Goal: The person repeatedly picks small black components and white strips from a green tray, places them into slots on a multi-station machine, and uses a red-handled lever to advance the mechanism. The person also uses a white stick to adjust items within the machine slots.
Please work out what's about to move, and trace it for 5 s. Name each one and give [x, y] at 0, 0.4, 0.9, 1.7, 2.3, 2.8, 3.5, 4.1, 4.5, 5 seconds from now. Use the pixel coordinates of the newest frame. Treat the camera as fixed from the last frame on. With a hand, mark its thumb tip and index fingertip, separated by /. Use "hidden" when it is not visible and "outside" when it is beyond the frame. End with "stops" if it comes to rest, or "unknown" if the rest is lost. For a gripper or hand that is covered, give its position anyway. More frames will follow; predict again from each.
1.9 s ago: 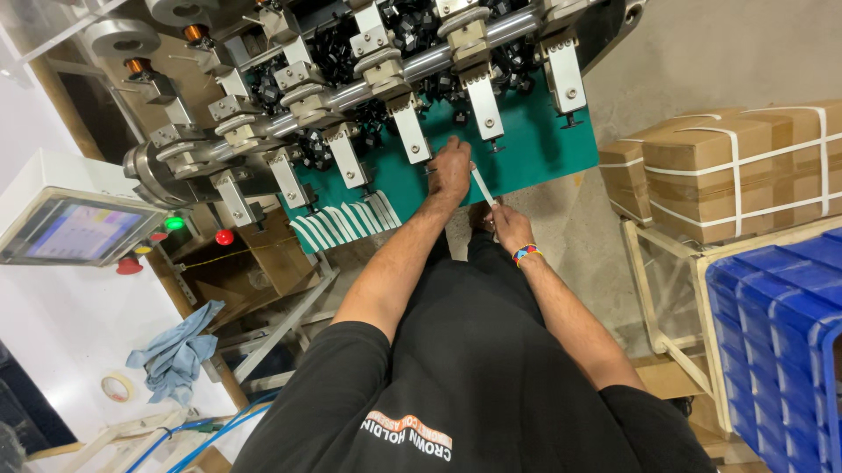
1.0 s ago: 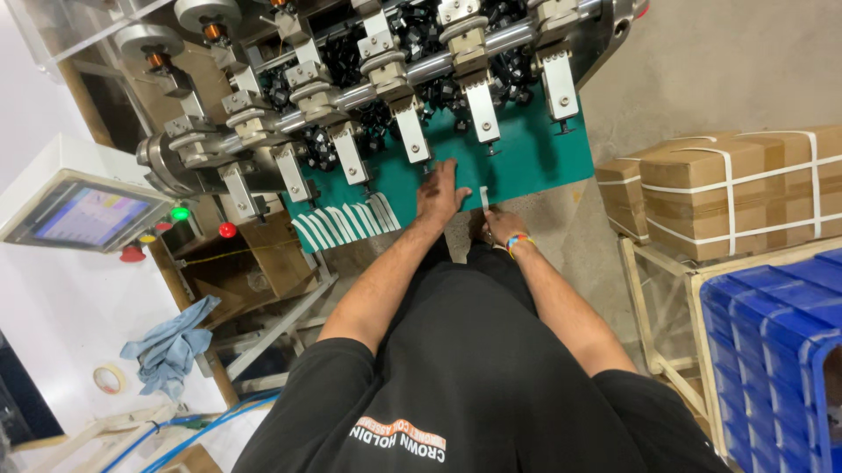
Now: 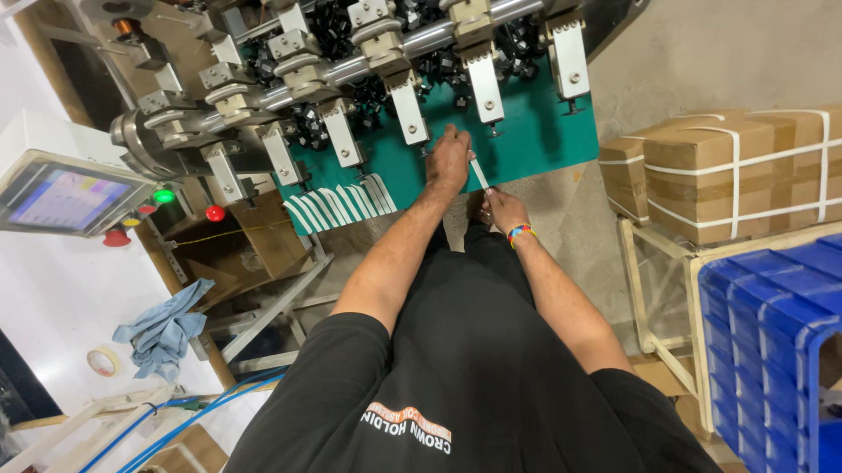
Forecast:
masking tape roll: [492, 214] [489, 227] [485, 226] [478, 229] [460, 223] [465, 218] [461, 232] [443, 230] [449, 221] [436, 228]
white tape strip: hidden hidden [472, 186] [465, 169] stops
white tape strip: hidden hidden hidden [464, 198] [456, 172] stops
white tape strip: hidden hidden hidden hidden hidden hidden [447, 192] [440, 176] stops
left hand: [480, 145]/[471, 138] [475, 190]/[456, 173] [463, 151]/[460, 150] [464, 174]/[456, 171] [467, 219]/[455, 196] [446, 134]/[445, 144] [441, 157]/[433, 150] [451, 217]/[438, 206] [427, 139]/[422, 137] [442, 215]/[429, 207]
right hand: [476, 169]/[472, 187] [461, 219]/[467, 213] [475, 187]/[464, 206] [461, 195]/[452, 215] [427, 219]/[439, 209] [452, 177]/[443, 201] [444, 193]/[436, 218] [413, 226]/[420, 221] [431, 184]/[427, 212] [411, 226]/[414, 229]

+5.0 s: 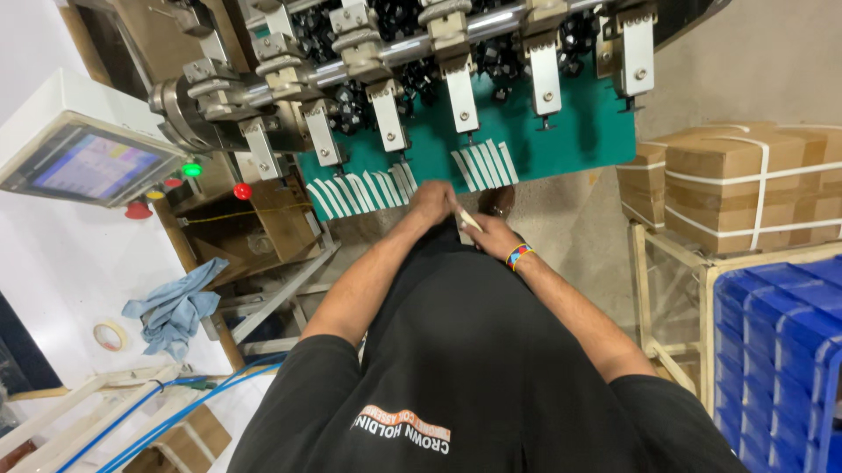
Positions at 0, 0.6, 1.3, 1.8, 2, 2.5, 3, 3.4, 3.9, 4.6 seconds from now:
masking tape roll: [470, 221] [465, 211] [459, 214] [461, 236] [458, 225] [451, 227] [451, 223] [445, 221] [450, 230] [474, 211]
white tape strip: hidden hidden hidden [444, 204] [441, 187] [434, 177] stops
left hand: [473, 208]/[459, 199] [458, 181]/[437, 152] [446, 157]/[431, 132] [439, 173]/[435, 178] [427, 145]/[430, 157] [445, 209]/[436, 204] [424, 167]/[412, 141] [439, 208]/[424, 184] [416, 161]/[414, 155] [429, 248]/[416, 234]
right hand: [445, 216]/[446, 220] [432, 203]/[443, 206] [435, 193]/[436, 218] [435, 202]/[430, 227] [432, 183]/[428, 212] [411, 225]/[419, 222] [418, 183]/[421, 213] [406, 221]/[415, 218] [415, 192]/[407, 219] [439, 232]/[445, 220]

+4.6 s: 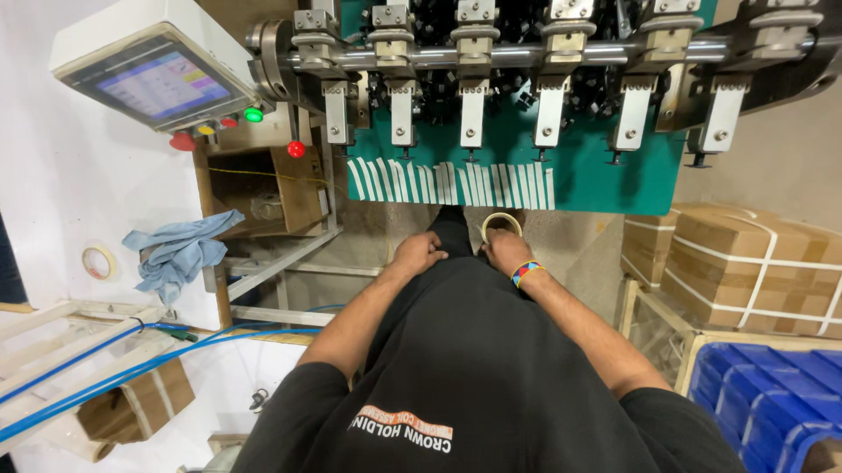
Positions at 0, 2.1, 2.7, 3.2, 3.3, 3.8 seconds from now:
masking tape roll: [501, 229] [422, 90] stops
left hand: [456, 252]/[446, 236] [425, 199]/[419, 204] [401, 199]/[394, 209] [394, 188]/[391, 198] [393, 188]/[392, 199] [392, 186]/[407, 192]
right hand: [473, 239]/[480, 229] [611, 116]/[614, 100] [531, 244]/[542, 232] [530, 220]/[537, 216] [534, 204]/[536, 210] [527, 202]/[538, 213]

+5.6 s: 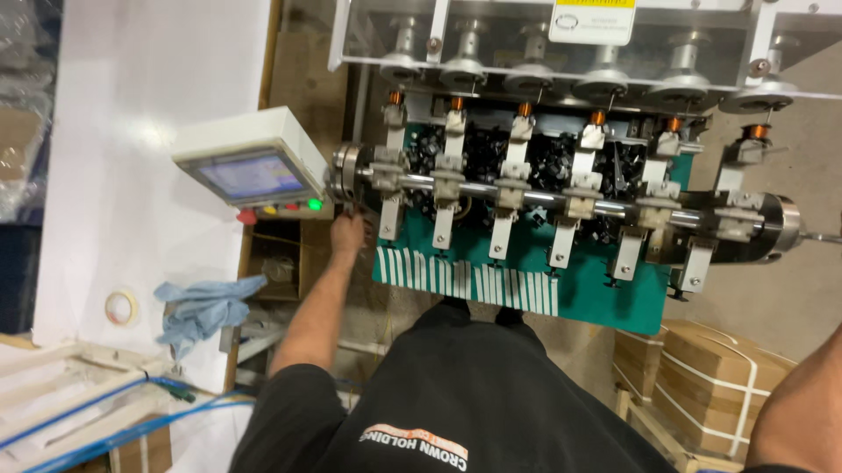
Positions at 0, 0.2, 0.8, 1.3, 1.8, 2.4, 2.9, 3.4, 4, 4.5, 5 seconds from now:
black-handled scissors: hidden hidden hidden hidden hidden [556, 293] [534, 278] [494, 302] [515, 307] [570, 305] [708, 352]
copper-wound black bobbin: [755, 133] [737, 176] [687, 297] stops
left hand: [358, 194]/[369, 213] [335, 192]/[361, 192] [304, 194]/[346, 197] [433, 317]/[434, 343] [452, 320]/[445, 337] [440, 290]/[442, 296] [417, 301]/[422, 294] [376, 344]/[379, 359] [411, 320]/[412, 322] [460, 323]/[456, 316] [500, 326]/[489, 323]
right hand: outside/[835, 227] [827, 262]/[812, 256] [781, 180]/[778, 171] [636, 260]/[643, 253] [616, 214]/[625, 198] [544, 295]/[570, 279] [520, 290]/[544, 281] [487, 308]/[502, 297] [518, 312]/[527, 300] [577, 321]/[581, 307] [716, 372]/[709, 346]

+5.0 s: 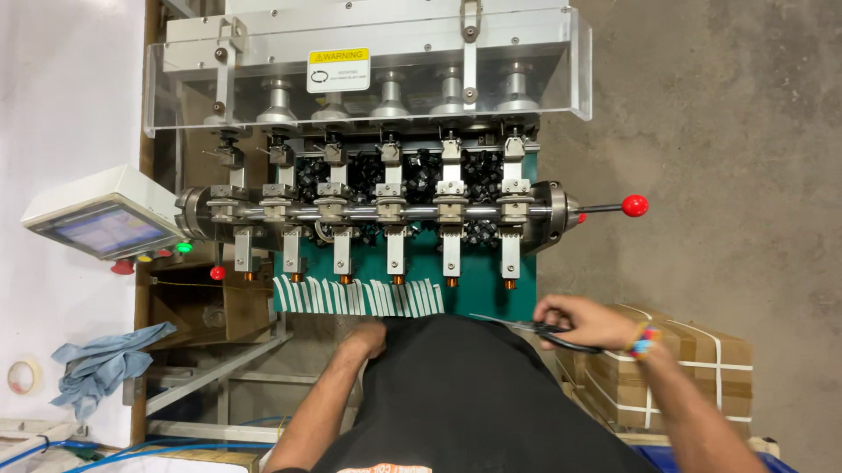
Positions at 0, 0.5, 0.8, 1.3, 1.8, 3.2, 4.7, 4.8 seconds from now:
black-handled scissors: [537, 330] [606, 180] [567, 188] [578, 204] [574, 252] [490, 197] [373, 198] [369, 196]
left hand: [388, 337]/[380, 335] [494, 169]/[489, 168] [526, 163]/[512, 165] [520, 168]/[507, 174] [533, 146]/[526, 144] [446, 165]/[432, 170] [350, 168]/[338, 173] [354, 166]/[345, 170]
right hand: [543, 347]/[540, 325] [610, 211]/[628, 159] [569, 218]/[579, 171] [587, 219]/[588, 184] [586, 271]/[581, 235] [501, 220]/[511, 178] [376, 225]/[392, 173] [374, 218]/[384, 174]

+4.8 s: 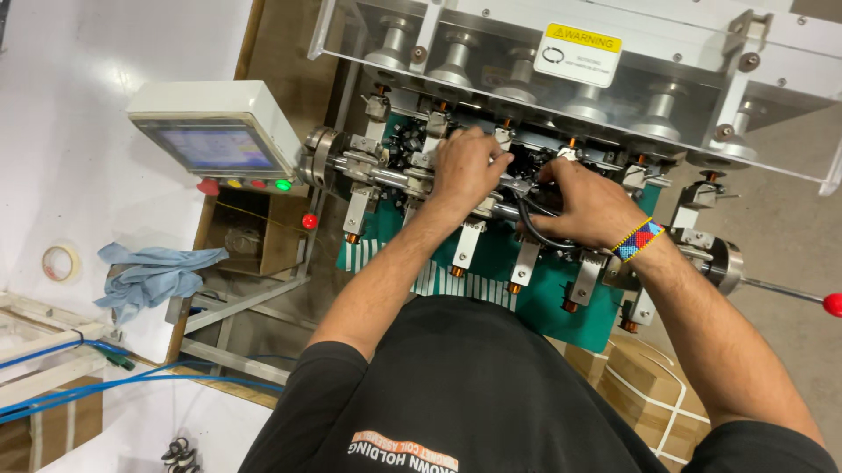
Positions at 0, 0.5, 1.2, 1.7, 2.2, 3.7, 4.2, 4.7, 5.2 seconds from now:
black-handled scissors: [526, 197] [531, 214] [459, 187] [396, 168] [468, 322] hidden hidden hidden hidden
copper-wound black bobbin: [630, 325] [630, 325] [630, 325] [630, 325] [630, 325] [630, 325] [580, 361] [480, 334] [438, 337]
left hand: [513, 157]/[497, 157] [482, 155]/[470, 157] [429, 136]/[416, 135] [389, 127]/[375, 127] [370, 122]/[364, 122] [582, 339]/[584, 336] [564, 364]/[569, 354] [475, 327]/[485, 311] [437, 336]/[448, 319]
right hand: [530, 224]/[549, 178] [542, 240]/[556, 195] [469, 215]/[481, 173] [396, 196]/[421, 151] [475, 335]/[478, 317] [640, 342]/[628, 328] [584, 336]/[566, 347] [502, 327]/[482, 349] [467, 327]/[463, 330]

